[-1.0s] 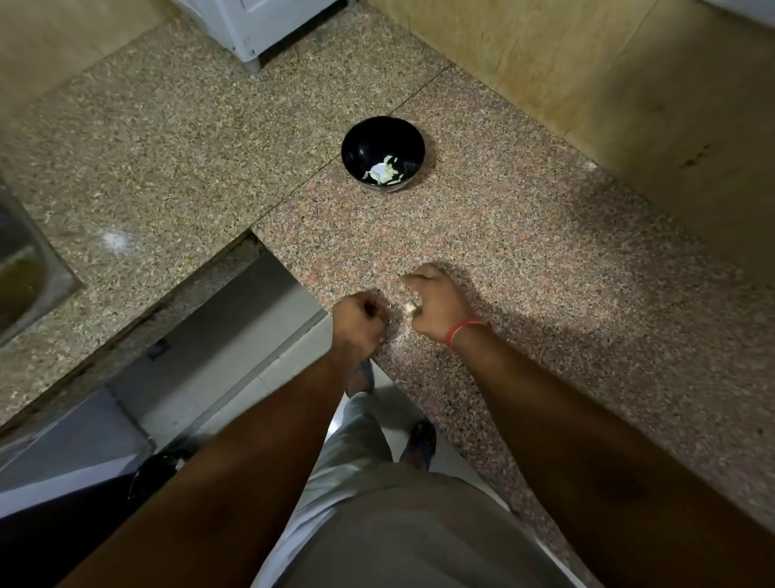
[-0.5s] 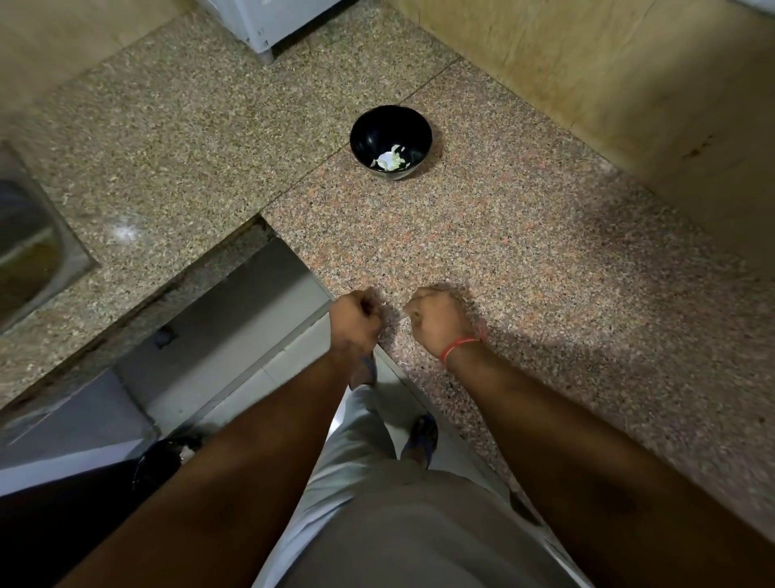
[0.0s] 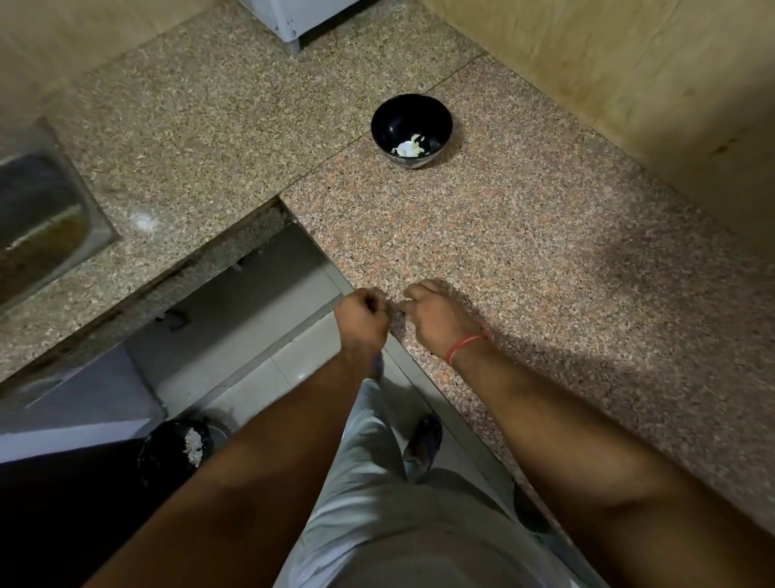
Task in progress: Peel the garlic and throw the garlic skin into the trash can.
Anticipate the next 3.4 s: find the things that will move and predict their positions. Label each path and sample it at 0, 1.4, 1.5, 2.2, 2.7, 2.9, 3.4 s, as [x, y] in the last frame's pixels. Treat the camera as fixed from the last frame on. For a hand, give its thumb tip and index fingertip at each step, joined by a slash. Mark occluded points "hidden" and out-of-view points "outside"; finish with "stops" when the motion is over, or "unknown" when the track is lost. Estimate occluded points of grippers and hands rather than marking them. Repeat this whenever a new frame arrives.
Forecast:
white garlic skin scraps: hidden [410, 350] [387, 356] [227, 400] [134, 452] [148, 457] hidden
left hand: [377, 304]/[385, 304] [384, 334]/[393, 336] [382, 337]/[391, 341] [224, 407]/[228, 407] [132, 475]/[133, 474] [145, 475]/[147, 472] [173, 467]/[179, 462]
right hand: [423, 316]/[403, 307] [414, 356]/[417, 350] [417, 365]/[414, 360] [229, 403]/[229, 391] [141, 458]/[138, 450] [160, 458]/[145, 457] [173, 462]/[165, 467]

